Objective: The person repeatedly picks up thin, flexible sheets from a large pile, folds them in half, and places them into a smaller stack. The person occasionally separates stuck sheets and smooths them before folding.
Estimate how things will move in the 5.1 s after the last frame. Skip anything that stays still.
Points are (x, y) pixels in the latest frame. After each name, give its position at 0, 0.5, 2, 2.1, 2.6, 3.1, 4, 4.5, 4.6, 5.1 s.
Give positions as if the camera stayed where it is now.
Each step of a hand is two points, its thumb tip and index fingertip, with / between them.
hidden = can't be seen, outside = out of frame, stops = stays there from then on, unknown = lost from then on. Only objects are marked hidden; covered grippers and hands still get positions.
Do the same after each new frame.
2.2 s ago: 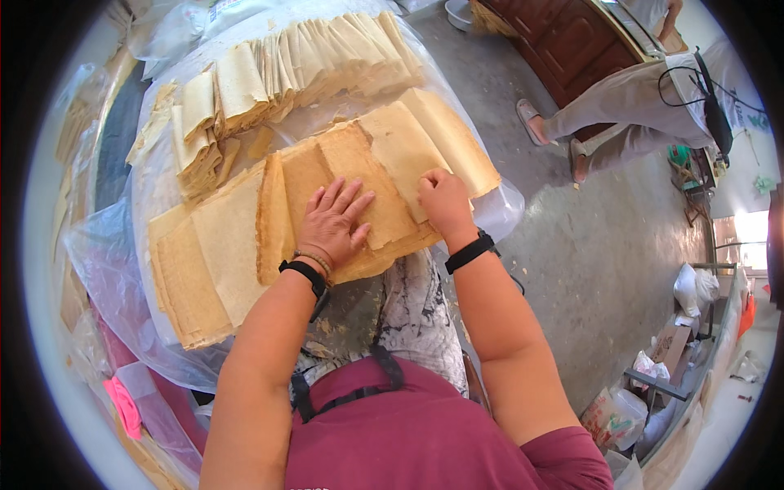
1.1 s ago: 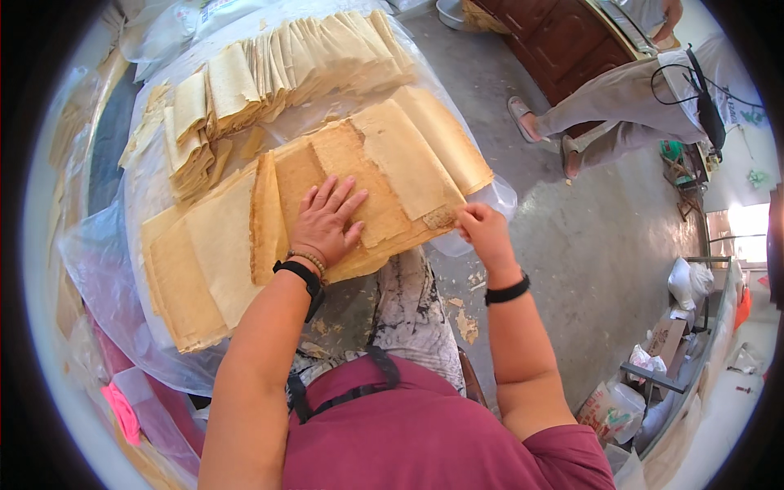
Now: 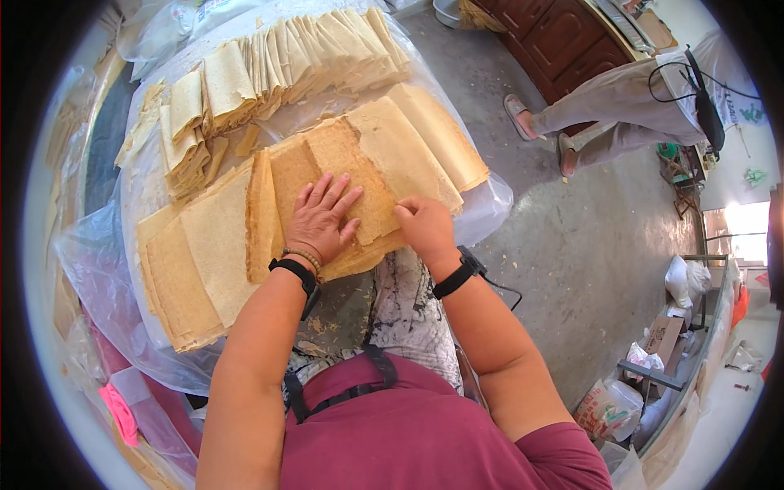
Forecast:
large golden sheet with torn end: (392, 158) (391, 158) (392, 166) (391, 166) (390, 179) stops
right hand: (398, 209)/(401, 210) (422, 219)/(421, 210) (360, 136)/(366, 133) (359, 136)/(365, 133) (370, 126)/(376, 121) (358, 118)/(355, 117) (366, 115)/(369, 118) (363, 134)/(367, 133) (364, 136)/(369, 136) (369, 131)/(376, 137)

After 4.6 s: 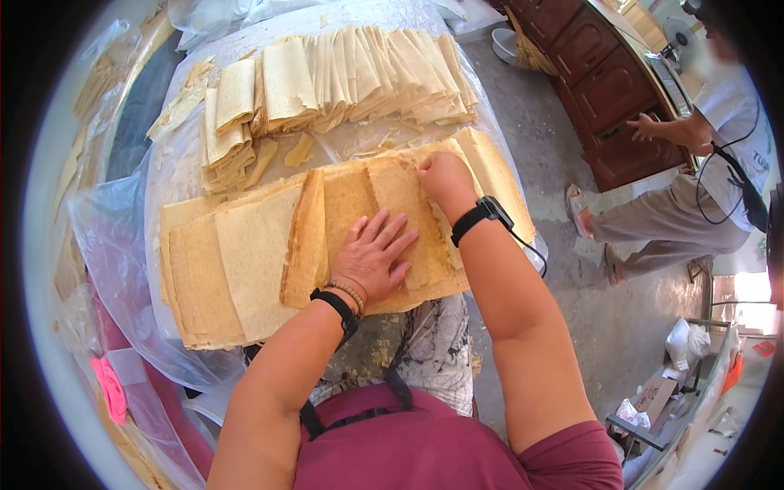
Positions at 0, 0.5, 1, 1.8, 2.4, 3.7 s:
pale thin flexible sheet: (333, 229) (332, 229) (333, 227) (322, 243) (319, 265) (271, 268)
large golden sheet with torn end: (436, 213) (439, 212) (448, 198) (422, 213) stops
left hand: (404, 262)/(413, 230) (402, 263)/(412, 231) (403, 264)/(413, 231) (291, 250)/(274, 238) (344, 274)/(354, 253) (303, 330)/(294, 285)
right hand: (420, 170)/(425, 171) (426, 167)/(431, 174) (404, 187)/(406, 182) (454, 317)/(446, 308) (422, 308)/(406, 306) (365, 307)/(363, 312)

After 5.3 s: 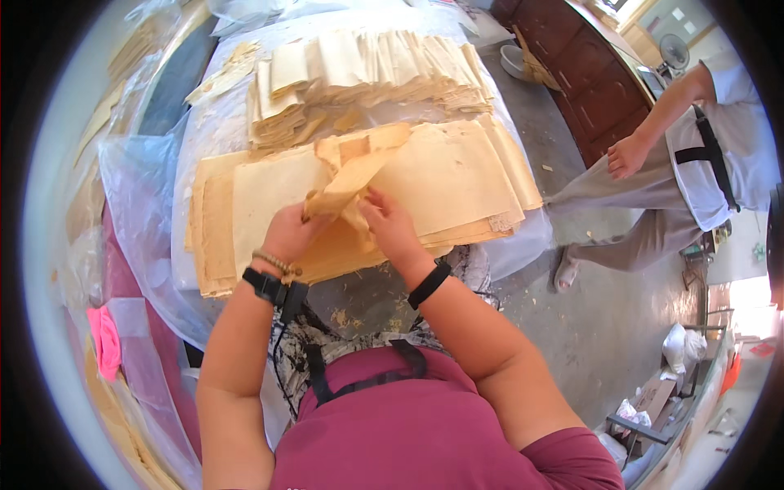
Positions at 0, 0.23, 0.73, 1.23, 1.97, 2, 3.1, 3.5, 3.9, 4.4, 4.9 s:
pale thin flexible sheet: (337, 196) (343, 191) (332, 201) (308, 197) (296, 196) (297, 197) (304, 193) (294, 183) (296, 187) (295, 180) (231, 162)
large golden sheet with torn end: (441, 178) (441, 178) (441, 178) (411, 178) (345, 216) (345, 216) (338, 210) (338, 209) (335, 210) (321, 223) (310, 212)
left hand: (331, 216)/(329, 211) (347, 237)/(342, 210) (360, 241)/(348, 206) (294, 185)/(300, 187) (295, 176)/(295, 156) (303, 177)/(304, 157) (285, 198)/(292, 196) (265, 198)/(273, 196) (278, 185)/(289, 181) (285, 182)/(286, 183) (207, 144)/(214, 138)
right hand: (361, 202)/(370, 180) (367, 199)/(365, 180) (404, 171)/(403, 176) (328, 256)/(321, 250) (323, 164)/(320, 159) (324, 166)/(322, 161) (357, 191)/(353, 186) (392, 187)/(384, 172) (361, 222)/(320, 189) (350, 224)/(347, 222) (423, 249)/(413, 253)

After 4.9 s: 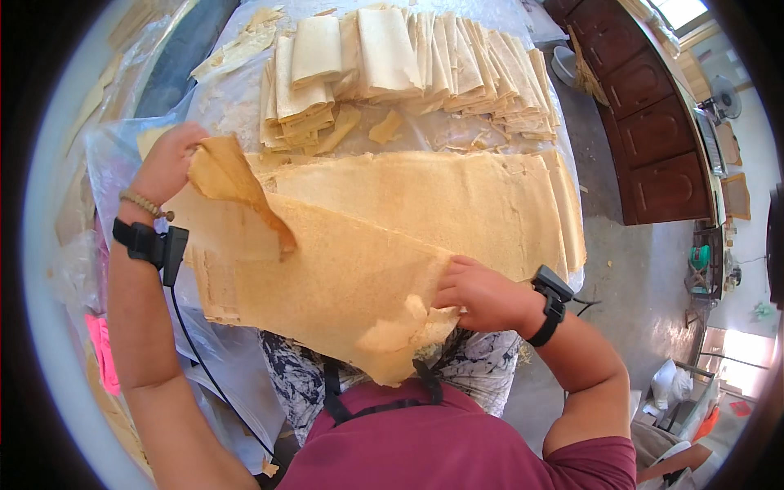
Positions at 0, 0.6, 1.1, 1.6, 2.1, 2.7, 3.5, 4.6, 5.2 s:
pale thin flexible sheet: (233, 190) (343, 179) (344, 177) (354, 205) (388, 250) (385, 239) (380, 238) (382, 240) (384, 244)
large golden sheet with torn end: (337, 282) (417, 305) stops
left hand: (204, 155)/(212, 146) (333, 293)/(328, 257) (335, 256)/(345, 234) (339, 239)/(336, 236) (367, 323)/(388, 306) (312, 264)/(304, 234) (326, 275)/(334, 250) (317, 244)/(316, 248) (322, 242)/(310, 238)
right hand: (459, 311)/(447, 315) (556, 230)/(557, 208) (433, 321)/(422, 310) (472, 321)/(492, 288) (451, 344)/(455, 288) (441, 250)/(438, 246) (411, 304)/(413, 266) (442, 235)/(441, 234) (374, 279)/(373, 237)

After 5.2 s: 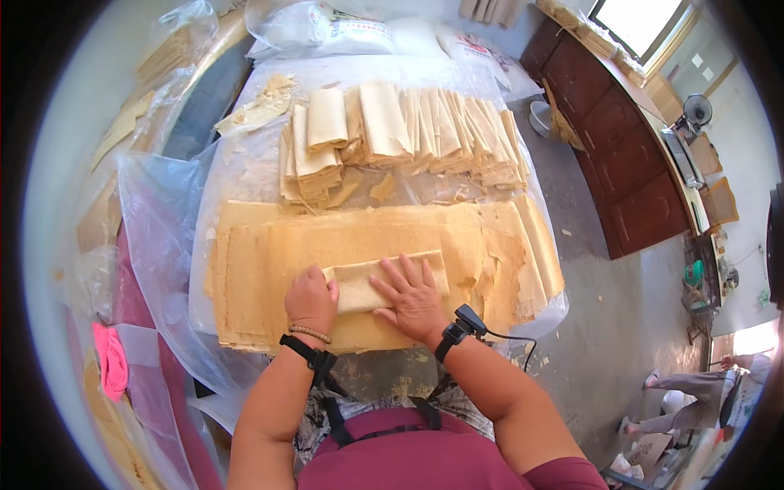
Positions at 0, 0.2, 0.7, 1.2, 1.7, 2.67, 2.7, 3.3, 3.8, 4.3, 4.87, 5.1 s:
pale thin flexible sheet: (383, 282) (380, 279) (304, 114) (313, 118) stops
left hand: (329, 282)/(319, 278) (343, 278)/(341, 255) (272, 141)/(278, 141) (336, 356)/(344, 328) (319, 335)/(315, 310) (375, 372)/(384, 360) (376, 372)/(386, 360) (356, 371)/(369, 356) (348, 366)/(365, 356) (361, 367)/(375, 355) (366, 367)/(377, 355) (371, 366)/(382, 354)
right hand: (375, 313)/(374, 277) (377, 311)/(375, 276) (486, 363)/(478, 356) (462, 347)/(449, 340) (455, 360)/(453, 353) (454, 384)/(454, 379) (457, 388)/(458, 382) (443, 370)/(443, 367) (443, 370)/(443, 366) (441, 369)/(441, 366) (525, 331)/(539, 311) (677, 357)/(686, 342)

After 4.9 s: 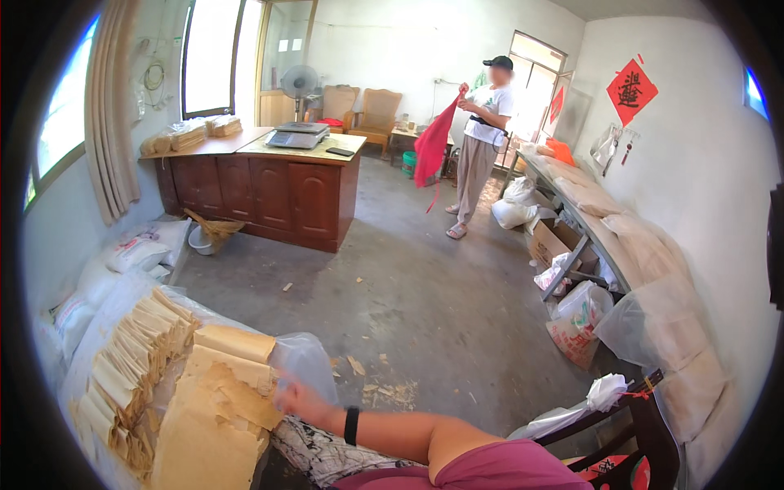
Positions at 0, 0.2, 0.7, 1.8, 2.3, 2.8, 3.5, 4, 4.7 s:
large golden sheet with torn end: (214, 420) (214, 420) (214, 420) (214, 420) (214, 420) (214, 420) (209, 421) (202, 461) (206, 438)
left hand: outside outside outside (274, 480)/(262, 468) (253, 472)/(220, 451) (234, 470)/(227, 466) (254, 461)/(250, 450) outside outside
right hand: (279, 395)/(275, 374) (339, 271)/(342, 251) outside (324, 418)/(302, 421) (309, 459)/(301, 463) (311, 466)/(302, 469) (230, 442)/(232, 453) (261, 404)/(254, 404) (263, 360)/(255, 361)

